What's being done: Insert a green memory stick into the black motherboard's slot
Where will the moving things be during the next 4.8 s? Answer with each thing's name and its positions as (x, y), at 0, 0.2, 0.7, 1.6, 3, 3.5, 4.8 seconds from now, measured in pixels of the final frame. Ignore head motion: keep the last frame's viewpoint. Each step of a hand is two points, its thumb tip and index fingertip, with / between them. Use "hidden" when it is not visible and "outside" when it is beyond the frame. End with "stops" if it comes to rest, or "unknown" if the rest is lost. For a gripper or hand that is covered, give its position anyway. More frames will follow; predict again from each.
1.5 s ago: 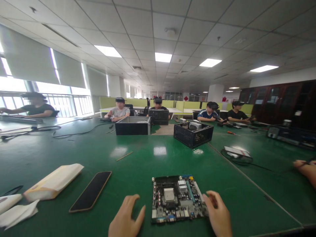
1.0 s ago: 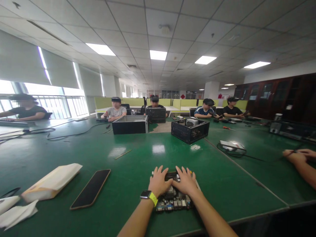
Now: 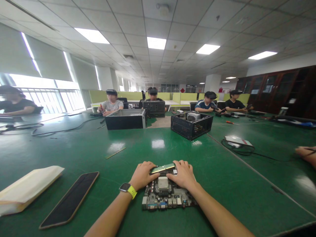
left hand: (159, 174)/(157, 168) (158, 174)/(157, 168) (159, 174)/(159, 169) (152, 177)/(155, 173) (149, 173)/(152, 170) (149, 173)/(153, 170) (146, 180)/(150, 171)
right hand: (168, 174)/(173, 162) (168, 174)/(172, 162) (171, 169)/(172, 165) (174, 167)/(172, 169) (175, 168)/(170, 167) (173, 169)/(171, 167) (171, 163)/(171, 163)

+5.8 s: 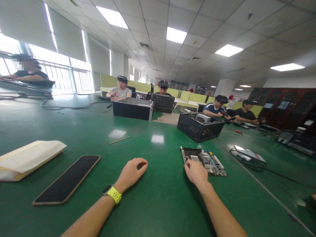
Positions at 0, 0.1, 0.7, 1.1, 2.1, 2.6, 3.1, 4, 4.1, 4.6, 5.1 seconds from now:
black motherboard: (202, 161) (203, 160) (175, 191) (173, 197) (173, 197) (173, 197) (173, 197) (173, 197) (173, 197) (178, 195) (203, 163)
green memory stick: (191, 149) (192, 149) (165, 169) (164, 171) (164, 170) (164, 171) (163, 170) (163, 170) (163, 170) (166, 171) (192, 151)
left hand: (147, 166)/(148, 166) (147, 166)/(148, 166) (154, 178)/(156, 163) (152, 179)/(155, 170) (154, 179)/(157, 171) (154, 178)/(156, 174) (154, 176)/(155, 174) (154, 177)/(156, 175) (153, 177)/(156, 175) (153, 178)/(154, 178) (151, 169)/(154, 165)
right hand: (186, 165)/(186, 168) (187, 165)/(188, 168) (180, 167)/(178, 165) (179, 171)/(174, 171) (177, 171)/(171, 169) (176, 171)/(171, 169) (175, 171)/(171, 170) (175, 168)/(173, 164) (174, 167)/(173, 166) (136, 226)/(143, 219) (184, 165)/(184, 166)

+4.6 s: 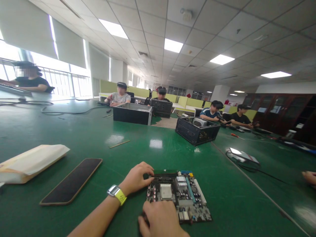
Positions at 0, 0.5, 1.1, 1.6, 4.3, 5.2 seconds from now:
black motherboard: (177, 196) (200, 165) (174, 194) (175, 196) (175, 196) (202, 166)
green memory stick: (165, 172) (190, 154) (161, 172) (165, 172) (160, 171) (191, 155)
left hand: (153, 179)/(154, 179) (152, 171)/(154, 167) (155, 179)/(155, 168) (154, 179)/(158, 173) (148, 167)/(146, 173) (146, 164)/(145, 168)
right hand: (138, 224)/(145, 218) (183, 167)/(183, 168) (170, 169)/(169, 172) (178, 173)/(174, 173) (165, 177)/(165, 176) (186, 172)/(185, 174)

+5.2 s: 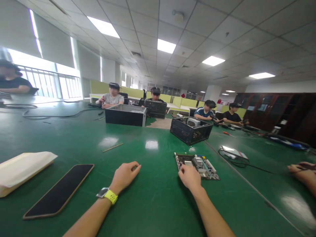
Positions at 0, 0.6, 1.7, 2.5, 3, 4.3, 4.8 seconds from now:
black motherboard: (196, 165) (173, 198) (172, 200) (197, 162) (172, 194) stops
green memory stick: (185, 155) (162, 176) (157, 175) (187, 152) (157, 173) (161, 174) (165, 174)
left hand: (140, 166)/(139, 170) (152, 179)/(151, 171) (150, 172)/(150, 171) (150, 171)/(149, 173) (153, 176)/(154, 166) (152, 182)/(155, 177) (152, 181)/(156, 176)
right hand: (181, 171)/(180, 174) (175, 169)/(171, 164) (162, 184)/(163, 185) (184, 169)/(184, 170) (173, 171)/(166, 168) (171, 172)/(168, 173) (147, 216)/(151, 203)

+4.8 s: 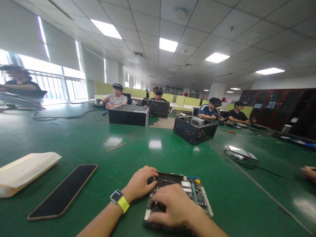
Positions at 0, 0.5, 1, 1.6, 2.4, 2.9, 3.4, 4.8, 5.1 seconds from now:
black motherboard: (177, 199) (179, 200) (204, 163) (177, 203) (178, 201) (178, 201) (178, 201) (178, 201) (181, 199)
green memory stick: (169, 175) (169, 175) (193, 153) (162, 178) (165, 177) stops
left hand: (155, 183)/(159, 178) (156, 182)/(158, 178) (153, 173)/(154, 172) (157, 185)/(160, 168) (158, 183)/(158, 182) (158, 183)/(158, 183) (158, 183)/(157, 184) (155, 174)/(156, 176) (155, 173)/(156, 175)
right hand: (150, 220)/(154, 207) (143, 232)/(148, 223) (193, 171)/(192, 172) (171, 175)/(169, 176) (175, 175)/(171, 175) (175, 176)/(171, 173) (174, 176)/(171, 175) (148, 221)/(159, 214) outside/(156, 229)

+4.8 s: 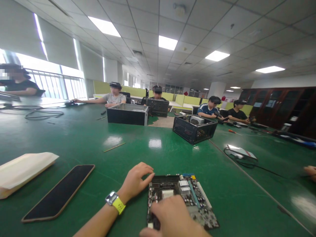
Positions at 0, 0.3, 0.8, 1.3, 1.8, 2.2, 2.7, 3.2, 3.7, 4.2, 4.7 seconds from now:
black motherboard: (179, 199) (179, 200) (201, 165) (171, 193) (172, 193) (172, 193) (172, 193) (172, 193) (172, 193) (177, 189) (195, 163)
green memory stick: (166, 176) (165, 177) (190, 152) (160, 169) (164, 168) (164, 169) (164, 169) (164, 169) (164, 169) (165, 168) (184, 153)
left hand: (154, 175)/(155, 177) (153, 173)/(154, 175) (153, 173)/(153, 175) (155, 181)/(157, 172) (154, 182)/(157, 170) (154, 182)/(156, 171) (154, 182)/(156, 169) (154, 182)/(156, 170) (153, 183)/(156, 171) (151, 175)/(153, 167) (151, 173)/(152, 167)
right hand: (146, 223)/(157, 215) outside/(154, 231) (182, 167)/(182, 166) (167, 173)/(165, 172) (175, 169)/(172, 168) (178, 170)/(172, 168) (176, 170)/(172, 169) (173, 170)/(171, 167) (136, 213)/(147, 205) (145, 203)/(152, 200) (183, 171)/(184, 174)

